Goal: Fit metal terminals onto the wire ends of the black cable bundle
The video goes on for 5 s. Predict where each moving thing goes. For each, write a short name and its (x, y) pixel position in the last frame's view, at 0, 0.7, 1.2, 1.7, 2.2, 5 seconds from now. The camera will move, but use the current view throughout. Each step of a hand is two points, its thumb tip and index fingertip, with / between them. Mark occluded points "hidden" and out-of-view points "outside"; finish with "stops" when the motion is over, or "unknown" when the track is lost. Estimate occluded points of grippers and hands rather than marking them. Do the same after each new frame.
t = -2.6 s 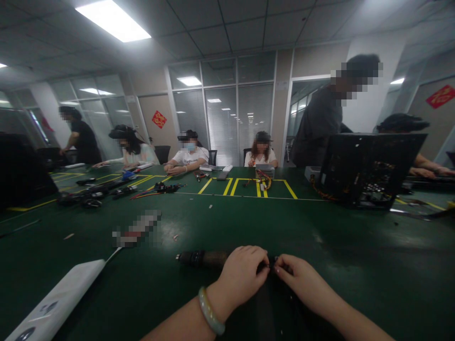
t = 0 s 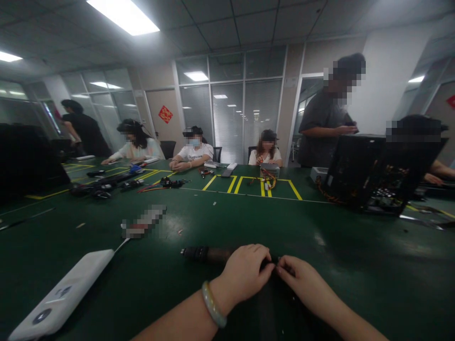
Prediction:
left hand: (271, 268)/(270, 263) (266, 270)/(271, 266) (268, 271)/(272, 268) (267, 268)/(269, 267) (268, 268)/(269, 268) (272, 264)/(270, 246)

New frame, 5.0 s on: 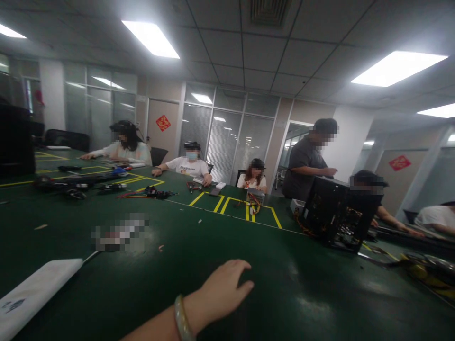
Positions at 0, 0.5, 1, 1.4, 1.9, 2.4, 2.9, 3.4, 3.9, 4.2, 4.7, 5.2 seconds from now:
black sleeved cable bundle: hidden hidden (314, 290) (207, 263) (213, 265) (212, 265) (210, 268) stops
left hand: (253, 286)/(251, 268) (235, 277)/(232, 257) (238, 278)/(235, 249) (240, 286)/(241, 258) (236, 283)/(241, 262) (237, 283)/(247, 272) (238, 284)/(247, 272) (245, 282)/(248, 280) (244, 281)/(246, 277) (246, 281)/(247, 281) (247, 284)/(247, 282) (246, 287)/(248, 287)

